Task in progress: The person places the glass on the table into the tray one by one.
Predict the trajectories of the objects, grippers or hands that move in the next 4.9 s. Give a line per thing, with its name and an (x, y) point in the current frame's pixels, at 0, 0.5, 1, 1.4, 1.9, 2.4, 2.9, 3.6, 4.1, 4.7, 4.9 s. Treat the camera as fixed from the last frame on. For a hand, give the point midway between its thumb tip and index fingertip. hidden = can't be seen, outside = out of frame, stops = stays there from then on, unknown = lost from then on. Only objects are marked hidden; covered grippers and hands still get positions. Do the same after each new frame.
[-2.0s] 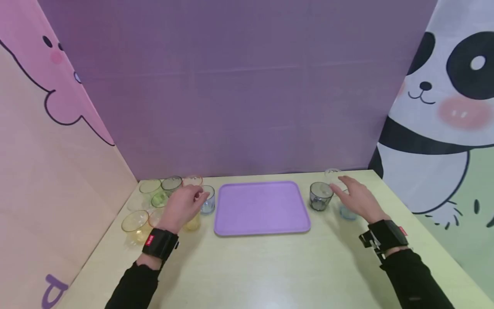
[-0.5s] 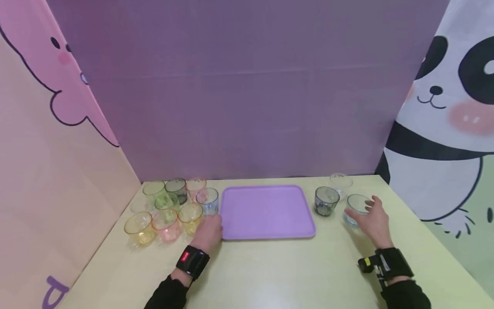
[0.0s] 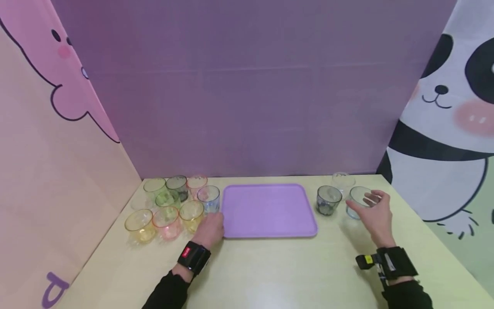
light blue glass: (359, 202) (346, 197) (315, 196) (298, 194) (296, 186) stops
right hand: (363, 194) (343, 188) (312, 187) (294, 186) (293, 181) (295, 177) (295, 177) (295, 177) (296, 177) (302, 172) (302, 170)

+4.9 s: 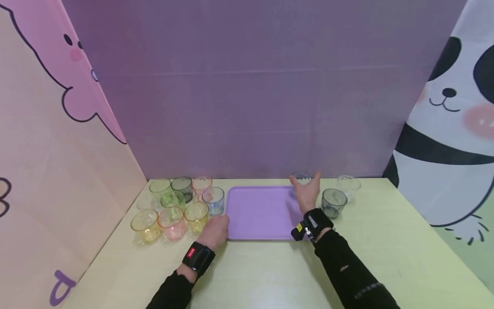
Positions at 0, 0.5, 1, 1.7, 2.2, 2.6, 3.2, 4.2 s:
right hand: (306, 172) (314, 172) (327, 175) (338, 183) (332, 192) (333, 194) (332, 196) (327, 188)

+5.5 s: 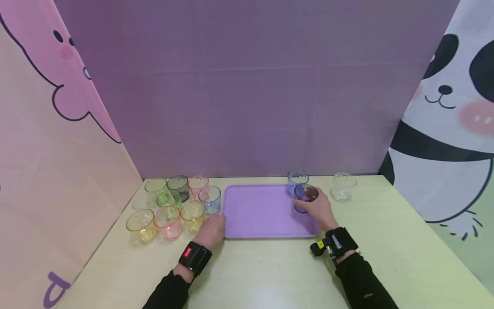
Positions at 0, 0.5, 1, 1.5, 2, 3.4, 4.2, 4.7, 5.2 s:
right hand: (303, 194) (302, 194) (301, 194) (302, 194) (309, 189) (352, 181) (346, 181) (345, 177) (338, 178)

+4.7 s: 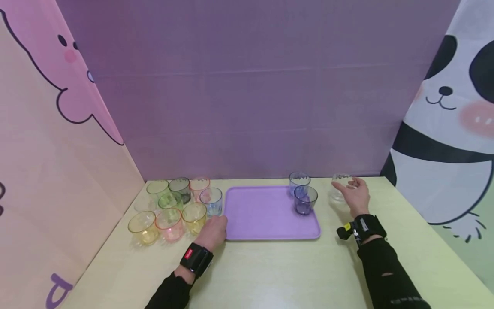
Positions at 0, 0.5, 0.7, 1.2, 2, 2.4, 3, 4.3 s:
clear colorless glass: (340, 188) (337, 189) (335, 190) (329, 198) (325, 204) (323, 206) (319, 213) (311, 220)
right hand: (346, 179) (339, 179) (336, 182) (329, 190) (322, 199) (321, 201) (318, 206) (309, 218)

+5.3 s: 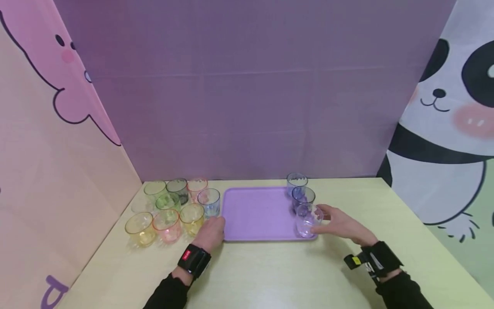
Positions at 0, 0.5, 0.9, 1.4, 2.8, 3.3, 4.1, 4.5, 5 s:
yellow glass: (191, 219) (191, 219) (191, 219) (191, 219) (195, 219) (200, 207) (226, 198) (247, 198) (258, 191)
left hand: (222, 230) (223, 230) (222, 230) (222, 226) (200, 214) (207, 197) (233, 190) (253, 190) (264, 183)
right hand: (316, 217) (329, 200) (321, 212) (314, 217) stops

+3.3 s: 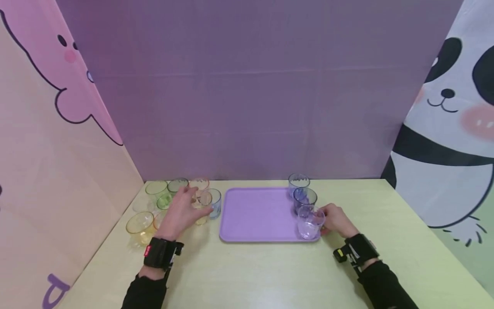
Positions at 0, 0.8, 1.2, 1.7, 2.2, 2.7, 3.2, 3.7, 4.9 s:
yellow glass: (201, 208) (227, 199) (247, 200) (259, 192) (270, 182) (275, 186) stops
left hand: (207, 198) (233, 191) (253, 191) (265, 184) (273, 174) (279, 181) (277, 184) (280, 184) (268, 186)

